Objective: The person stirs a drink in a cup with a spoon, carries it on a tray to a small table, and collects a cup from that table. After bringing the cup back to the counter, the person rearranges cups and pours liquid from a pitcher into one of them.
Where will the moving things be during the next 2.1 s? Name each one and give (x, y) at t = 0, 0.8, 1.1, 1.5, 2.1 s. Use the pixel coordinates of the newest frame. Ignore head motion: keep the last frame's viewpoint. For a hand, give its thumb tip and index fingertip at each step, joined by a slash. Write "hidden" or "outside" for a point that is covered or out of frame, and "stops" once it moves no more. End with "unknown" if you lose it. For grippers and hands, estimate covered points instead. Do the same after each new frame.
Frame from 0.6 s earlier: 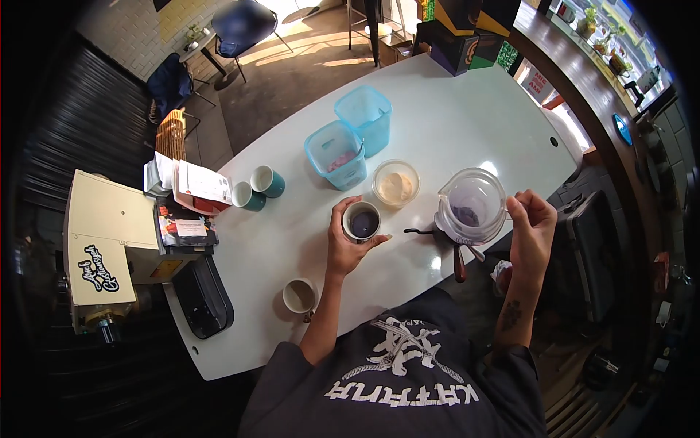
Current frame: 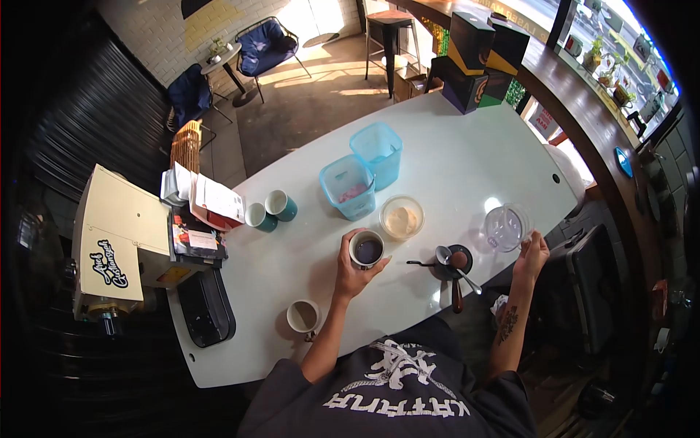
clear glass pitcher: (504, 229) (492, 237) stops
left hand: (388, 259)/(366, 231) (390, 264)/(365, 233) (373, 264)/(343, 232) (368, 349)/(374, 341) outside
right hand: (534, 228)/(530, 234) (518, 236)/(513, 254) (519, 232)/(511, 247) (525, 360)/(519, 360) outside

